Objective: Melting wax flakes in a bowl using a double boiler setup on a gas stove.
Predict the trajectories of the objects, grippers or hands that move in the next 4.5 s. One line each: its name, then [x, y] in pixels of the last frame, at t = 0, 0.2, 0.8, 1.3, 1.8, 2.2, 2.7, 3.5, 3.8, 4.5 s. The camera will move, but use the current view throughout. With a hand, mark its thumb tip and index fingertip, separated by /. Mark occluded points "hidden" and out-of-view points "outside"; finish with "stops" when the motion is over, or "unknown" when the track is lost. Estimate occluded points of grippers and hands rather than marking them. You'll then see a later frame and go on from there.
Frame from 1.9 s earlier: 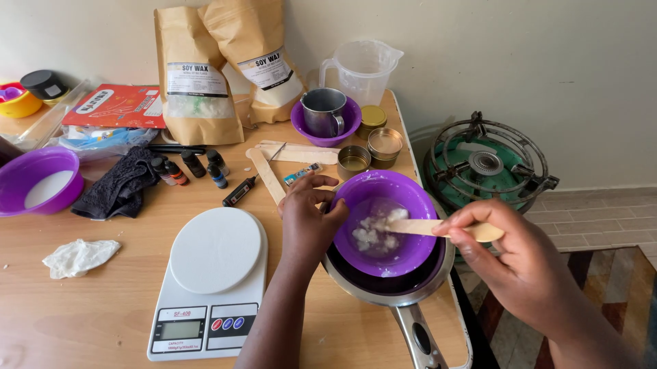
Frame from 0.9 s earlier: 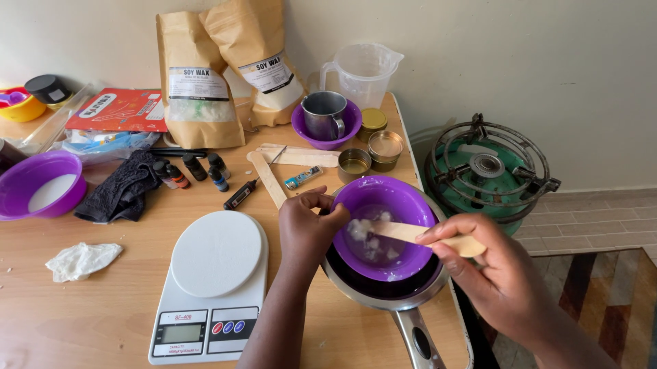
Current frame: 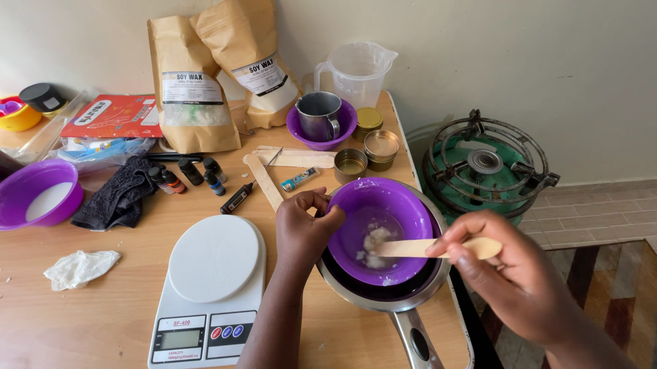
wooden stirring stick: [435, 248] [445, 227] [447, 242] [438, 258] [421, 253] [437, 232] [448, 239] [436, 258] [429, 239] [412, 251]
right hand: [457, 255]/[444, 243] [462, 235]/[457, 225] [464, 243]/[456, 236] [456, 261]/[443, 244] [443, 257]/[429, 250] [451, 247]/[447, 231] [466, 242]/[460, 235] [457, 257]/[444, 250] [448, 251]/[440, 239] [430, 265]/[420, 251]

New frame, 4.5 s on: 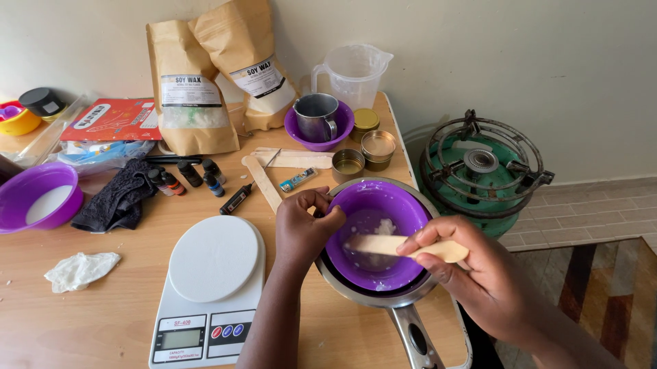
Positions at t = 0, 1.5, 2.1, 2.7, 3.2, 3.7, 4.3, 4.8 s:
wooden stirring stick: [408, 246] [420, 247] [440, 242] [423, 253] [417, 230] [439, 241] [441, 249] [410, 234]
right hand: [425, 258]/[416, 246] [440, 251]/[431, 243] [456, 242]/[450, 233] [442, 252]/[431, 247] [435, 246]/[430, 231] [456, 245]/[451, 234] [458, 251]/[447, 242] [430, 249]/[423, 233]

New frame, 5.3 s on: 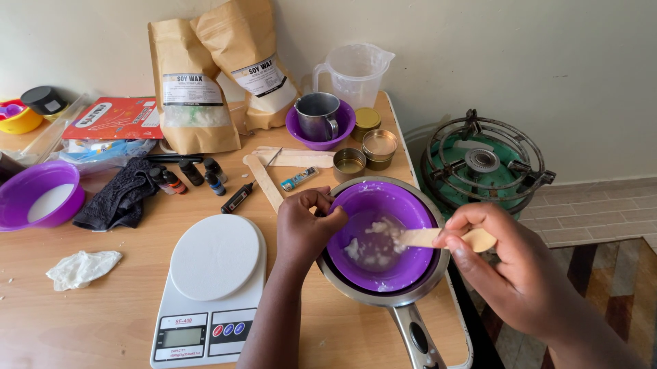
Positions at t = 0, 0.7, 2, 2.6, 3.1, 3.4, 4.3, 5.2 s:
wooden stirring stick: [445, 239] [441, 242] [439, 248] [462, 268] [477, 250] [471, 235] [508, 224] [510, 253]
right hand: [456, 247]/[448, 234] [454, 247]/[445, 232] [463, 244]/[449, 228] [501, 289]/[471, 268] [520, 250]/[497, 236] [519, 213]/[497, 207] [573, 204]/[543, 195] [560, 271]/[546, 258]

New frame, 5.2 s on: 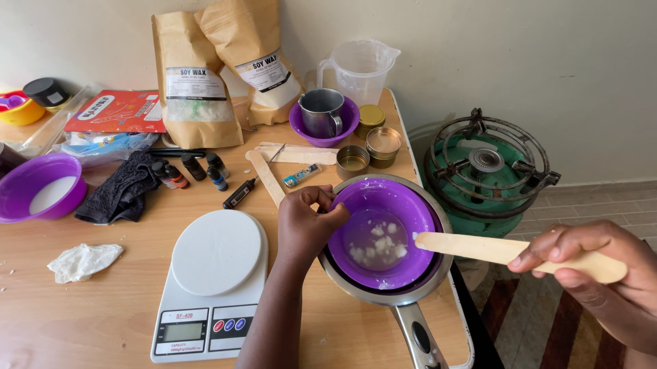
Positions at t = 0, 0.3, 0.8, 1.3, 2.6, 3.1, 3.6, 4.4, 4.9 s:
wooden stirring stick: [516, 253] [491, 235] [486, 240] [475, 244] [456, 238] [453, 237] [439, 251] [431, 220] [444, 234]
right hand: [568, 273]/[553, 259] [538, 245]/[513, 235] [528, 255]/[497, 247] [517, 259]/[489, 252] [470, 242]/[458, 237] [472, 240]/[461, 233] [461, 252]/[446, 241] [448, 238]/[442, 222] [460, 240]/[454, 218]

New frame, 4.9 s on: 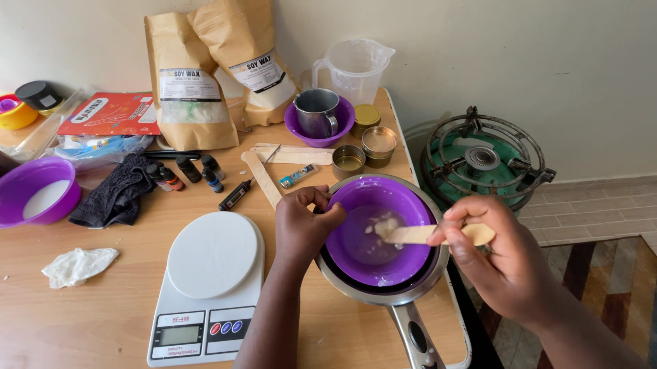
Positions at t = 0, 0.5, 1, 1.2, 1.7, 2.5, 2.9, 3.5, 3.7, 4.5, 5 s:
wooden stirring stick: [437, 235] [435, 249] [429, 244] [432, 221] [428, 222] [432, 221] [414, 249] [432, 238] [428, 229] [425, 239] [442, 226]
right hand: [453, 241]/[447, 219] [452, 253]/[441, 229] [448, 251]/[439, 228] [447, 232]/[443, 216] [443, 238]/[438, 221] [446, 231]/[442, 216] [440, 256]/[422, 229] [442, 246]/[435, 211] [446, 249]/[439, 213] [442, 243]/[433, 222] [470, 232]/[460, 211]

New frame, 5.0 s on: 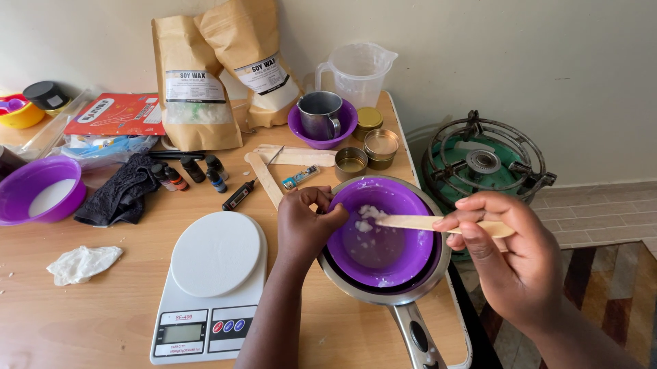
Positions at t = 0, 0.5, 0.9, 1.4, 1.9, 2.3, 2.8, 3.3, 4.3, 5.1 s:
wooden stirring stick: [443, 224] [429, 224] [408, 236] [437, 238] [411, 251] [419, 223] [415, 247] [437, 231] [430, 248] [416, 230]
right hand: [471, 230]/[462, 210] [453, 240]/[444, 218] [426, 252]/[417, 231] [451, 249]/[441, 226] [427, 260]/[419, 239] [433, 237]/[431, 219] [437, 251]/[425, 237] [456, 245]/[449, 226] [451, 245]/[435, 228] [431, 245]/[423, 225]

